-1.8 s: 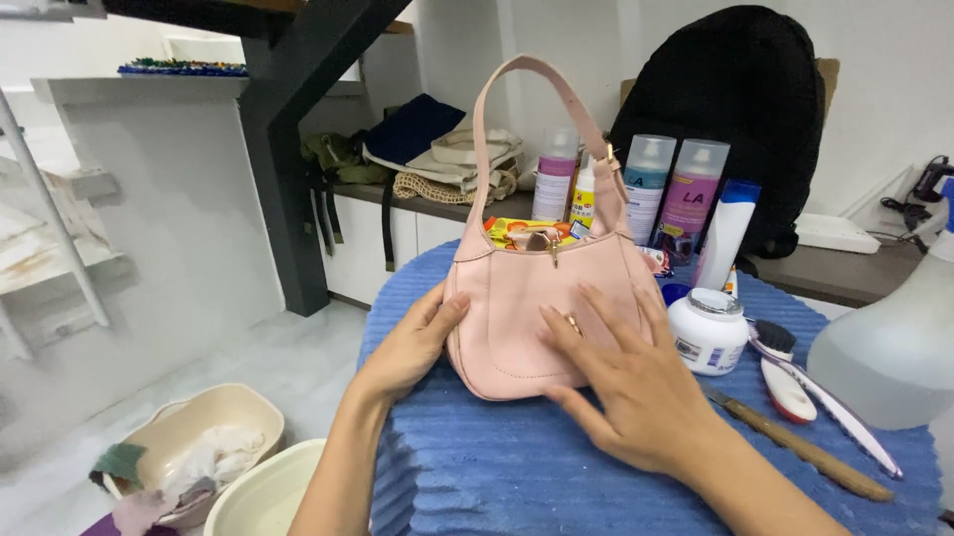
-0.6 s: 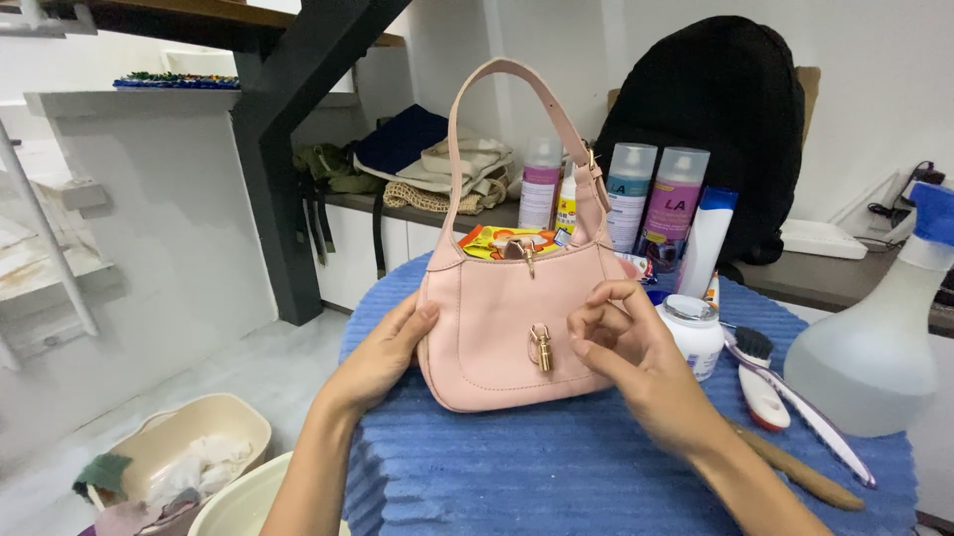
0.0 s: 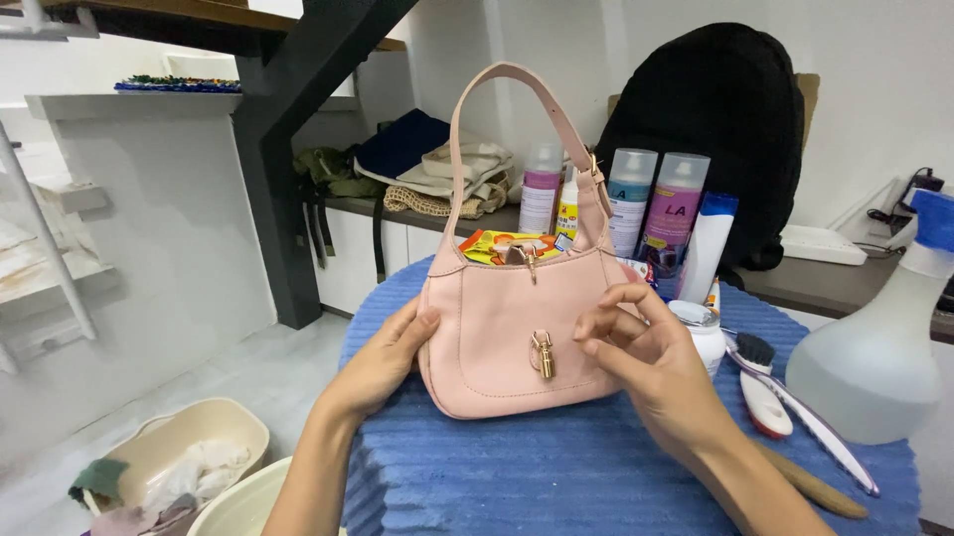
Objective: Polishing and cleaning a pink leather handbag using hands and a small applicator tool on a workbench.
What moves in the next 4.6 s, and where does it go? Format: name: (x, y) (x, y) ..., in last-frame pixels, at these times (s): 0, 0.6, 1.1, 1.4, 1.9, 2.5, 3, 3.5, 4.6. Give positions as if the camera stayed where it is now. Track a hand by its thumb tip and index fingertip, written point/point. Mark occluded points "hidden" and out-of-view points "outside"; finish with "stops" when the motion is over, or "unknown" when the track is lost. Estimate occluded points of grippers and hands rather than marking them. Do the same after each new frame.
right hand: (585, 341)/(602, 309) (579, 330)/(580, 316) (573, 337)/(578, 324) (488, 381)/(506, 293) (461, 397)/(485, 300) (492, 340)/(528, 265) (489, 355)/(511, 287) (471, 335)/(522, 266) (428, 382)/(439, 284)

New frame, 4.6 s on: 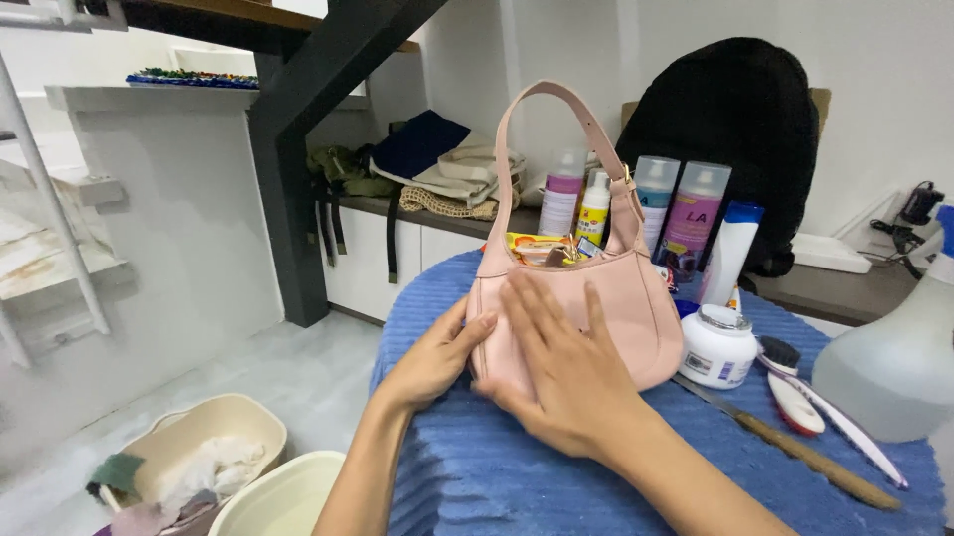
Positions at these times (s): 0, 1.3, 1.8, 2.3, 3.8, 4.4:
left hand: (494, 316)/(508, 284) (494, 318)/(509, 290) (498, 316)/(510, 290) (496, 316)/(508, 288) (480, 299)/(503, 297) (509, 323)/(514, 287)
right hand: (482, 383)/(501, 287) (568, 330)/(617, 264) (576, 435)/(618, 350) (576, 450)/(591, 363) (473, 488)/(490, 350) (601, 443)/(620, 366)

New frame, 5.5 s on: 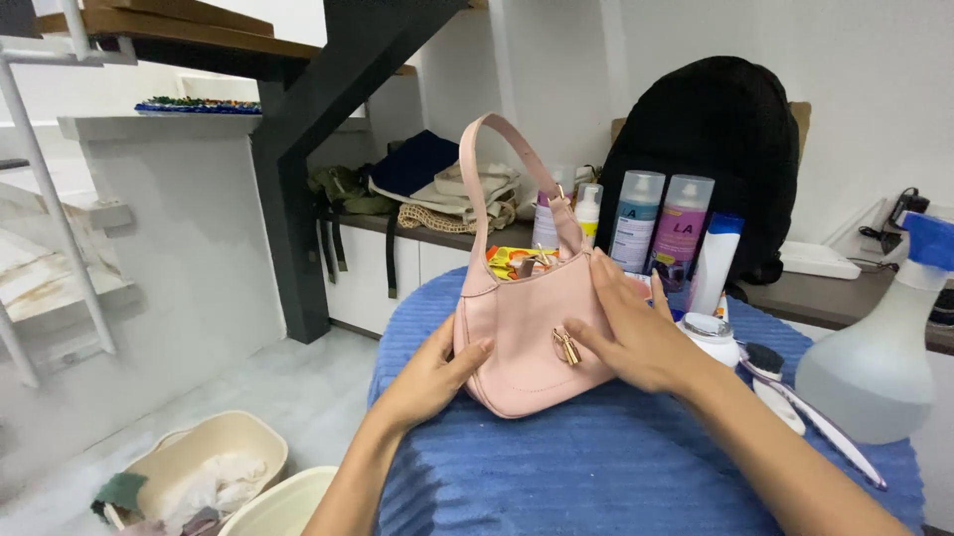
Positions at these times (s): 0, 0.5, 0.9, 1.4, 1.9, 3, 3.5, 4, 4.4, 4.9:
pink leather handbag: (541, 326) (552, 331) (558, 339) (558, 329) (552, 329) (551, 324) (551, 332) (564, 347) (571, 354) (572, 355)
left hand: (492, 340)/(495, 295) (494, 339)/(498, 303) (496, 338)/(501, 298) (495, 336)/(499, 293) (493, 341)/(497, 291) (492, 336)/(495, 292) (490, 341)/(494, 290) (497, 345)/(503, 289) (498, 351)/(507, 299) (502, 357)/(515, 313)
right hand: (563, 324)/(591, 261) (560, 411)/(614, 345) (469, 521)/(509, 405) (470, 380)/(533, 311) (529, 341)/(561, 299) (484, 404)/(526, 327) (581, 285)/(580, 253) (537, 322)/(521, 297) (516, 310)/(513, 309) (530, 320)/(531, 324)

